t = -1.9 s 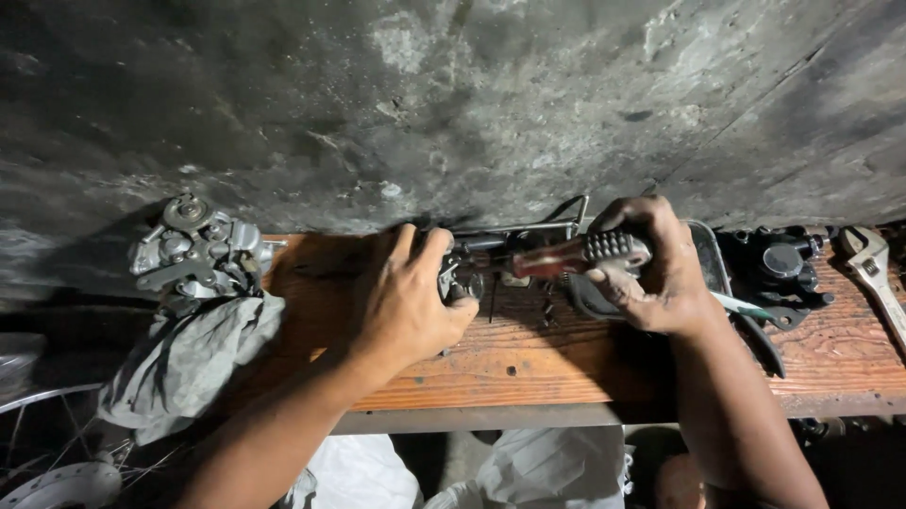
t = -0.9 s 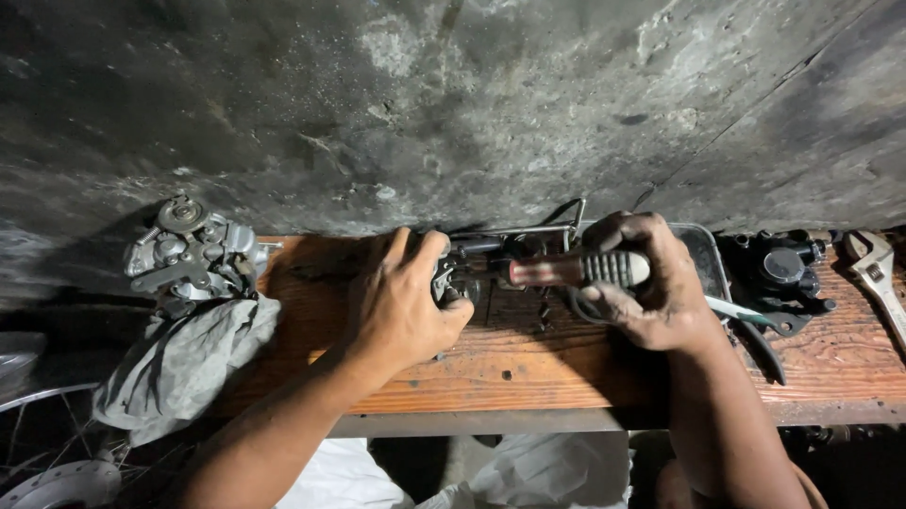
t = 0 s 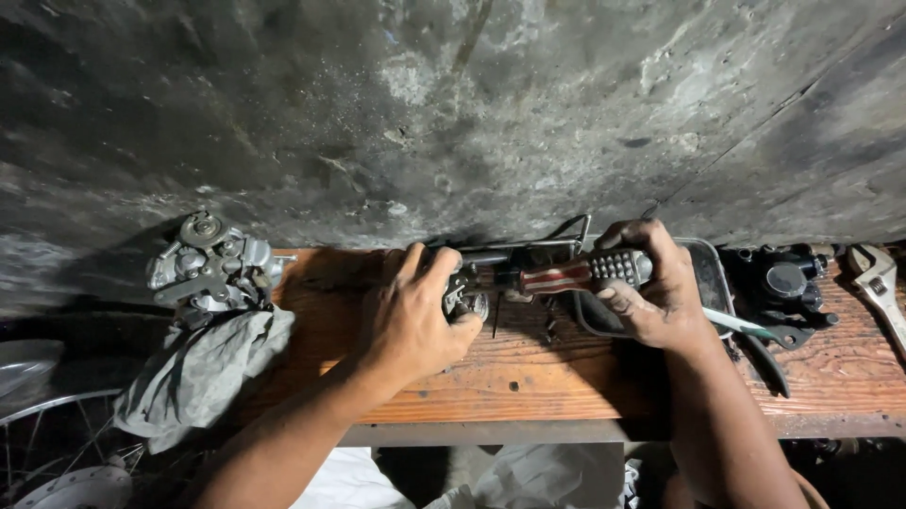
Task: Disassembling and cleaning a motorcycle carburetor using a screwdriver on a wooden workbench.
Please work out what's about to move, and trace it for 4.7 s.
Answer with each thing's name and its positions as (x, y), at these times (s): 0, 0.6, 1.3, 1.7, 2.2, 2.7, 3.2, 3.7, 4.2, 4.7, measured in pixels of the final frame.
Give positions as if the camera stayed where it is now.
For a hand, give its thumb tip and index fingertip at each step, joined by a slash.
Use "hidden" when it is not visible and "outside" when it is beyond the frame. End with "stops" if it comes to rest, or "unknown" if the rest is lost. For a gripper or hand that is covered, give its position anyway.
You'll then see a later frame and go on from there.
left hand: (463, 317)/(455, 274) (462, 314)/(454, 272) (461, 310)/(454, 265) (466, 308)/(441, 258) (466, 311)/(452, 275) (466, 308)/(453, 273) (460, 307)/(447, 270) stops
right hand: (604, 289)/(612, 240) (590, 309)/(608, 261) (593, 296)/(601, 254) (596, 297)/(602, 265) (594, 282)/(600, 254) (593, 306)/(605, 248) (597, 307)/(617, 244) (593, 308)/(612, 262) (592, 307)/(621, 255) (591, 311)/(621, 254)

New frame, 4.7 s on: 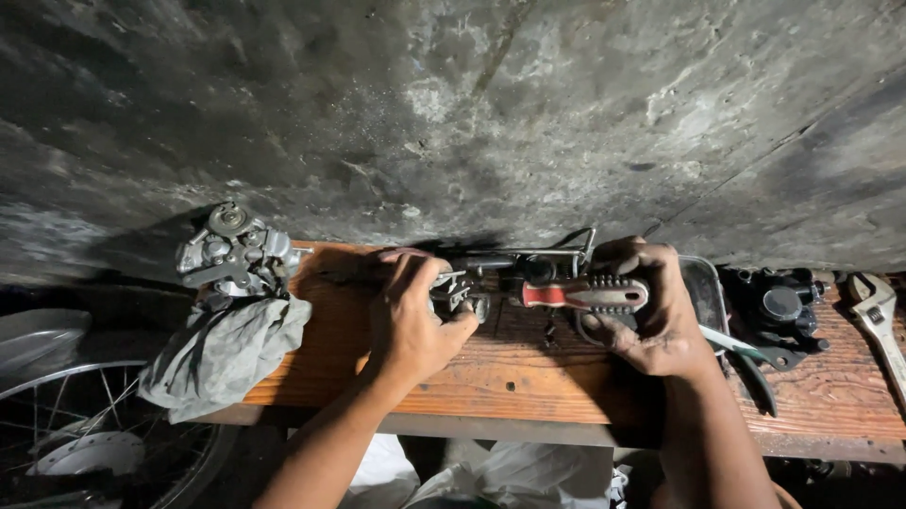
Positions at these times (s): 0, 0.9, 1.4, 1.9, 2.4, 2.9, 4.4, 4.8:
right hand: (587, 323)/(620, 271) (589, 317)/(619, 271) (606, 328)/(617, 299) (595, 324)/(621, 279) (594, 333)/(613, 288) (599, 313)/(624, 270) (596, 320)/(628, 269) (602, 302)/(623, 262)

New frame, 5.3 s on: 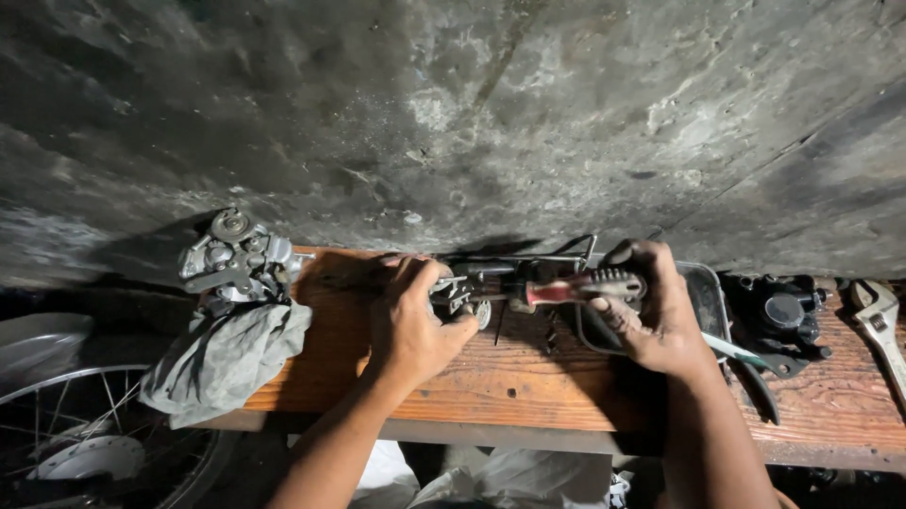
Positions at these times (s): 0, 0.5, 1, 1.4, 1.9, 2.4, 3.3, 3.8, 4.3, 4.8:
red and grey screwdriver: (569, 288) (571, 287) (588, 296) (569, 326) (530, 337) (525, 351) (502, 369) stops
right hand: (601, 300)/(622, 255) (598, 303)/(619, 257) (607, 315)/(631, 288) (606, 348)/(603, 310) (554, 369)/(569, 331) (526, 364)/(531, 333) (478, 315)/(472, 299) (499, 320)/(503, 303) (546, 335)/(556, 325) (485, 340)/(489, 314)

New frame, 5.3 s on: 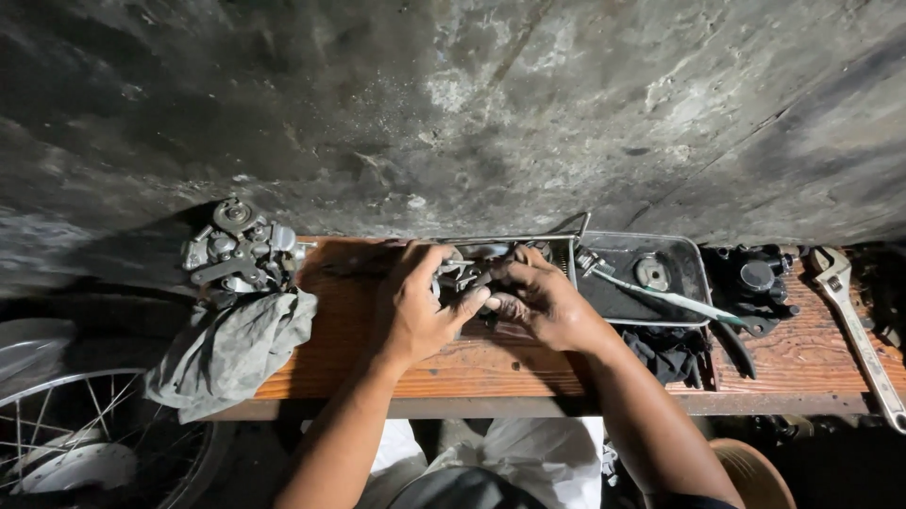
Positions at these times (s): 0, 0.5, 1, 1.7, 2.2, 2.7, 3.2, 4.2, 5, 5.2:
metal carburetor body: (453, 283) (459, 291) (457, 292) (464, 294) (464, 295) (461, 297) (461, 295) (456, 299) stops
small metal lever: hidden hidden (491, 288) (553, 274) hidden hidden hidden (604, 288) stops
left hand: (487, 294)/(463, 268) (475, 275)/(463, 263) (471, 274)/(462, 263) (475, 277)/(464, 263) (475, 276)/(459, 263) (467, 275)/(458, 260) (460, 273)/(454, 258) (440, 269)/(449, 265) (449, 267)/(455, 258) (447, 269)/(454, 258)
right hand: (491, 306)/(493, 291) (480, 314)/(491, 297) (491, 307)/(504, 301) (555, 287)/(544, 272) (605, 287)/(616, 269) (606, 295)/(622, 280) (599, 304)/(607, 289) (470, 314)/(474, 293) (468, 318)/(470, 302) (474, 319)/(474, 302)

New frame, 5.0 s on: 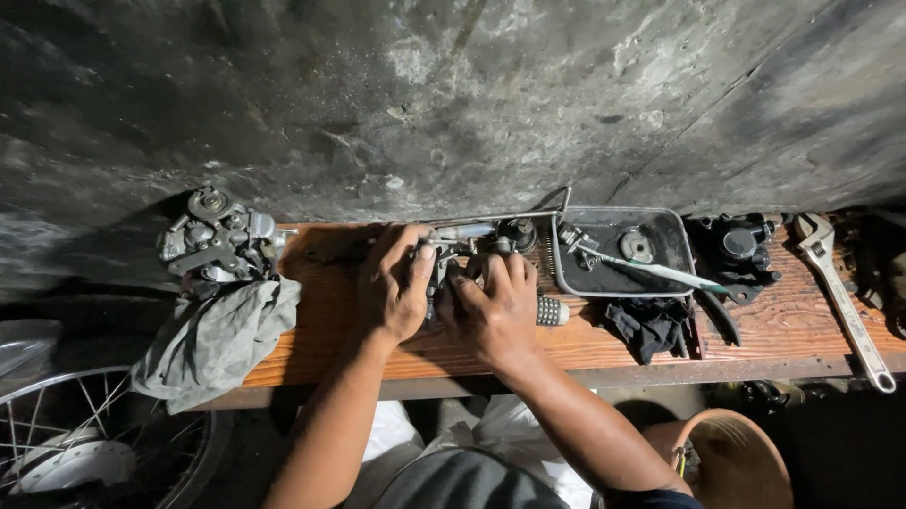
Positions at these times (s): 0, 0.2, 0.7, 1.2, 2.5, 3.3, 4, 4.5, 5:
red and grey screwdriver: (549, 311) (549, 311) (549, 311) (549, 311) (549, 311) (508, 307) (519, 323) (521, 315) (524, 313)
right hand: (451, 298)/(453, 282) (458, 299)/(456, 281) (458, 292)/(457, 279) (454, 305)/(458, 275) (547, 282)/(550, 266) (527, 343)/(537, 308) (536, 360)/(553, 321) (528, 356)/(556, 319) (532, 348)/(561, 322)

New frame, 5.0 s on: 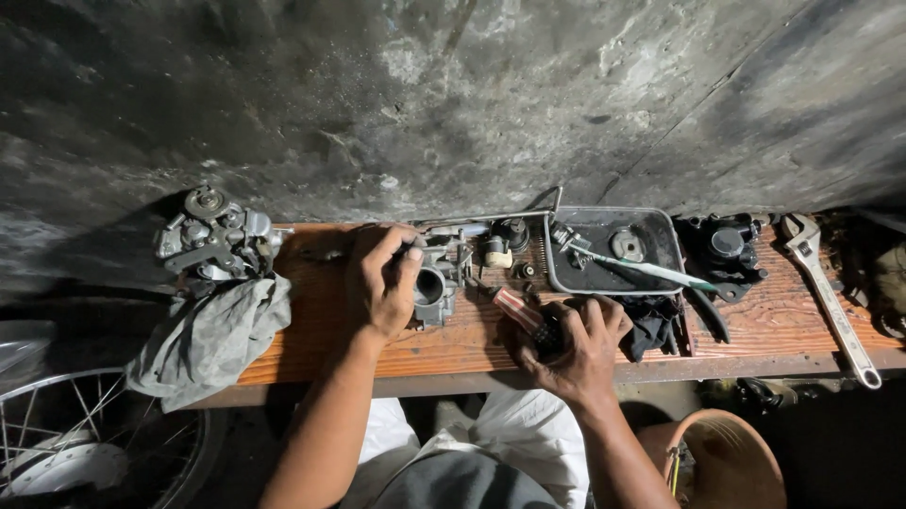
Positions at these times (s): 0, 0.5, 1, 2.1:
left hand: (420, 253)/(425, 252) (418, 257)/(433, 252) (437, 309)/(437, 250) (426, 315)/(396, 266)

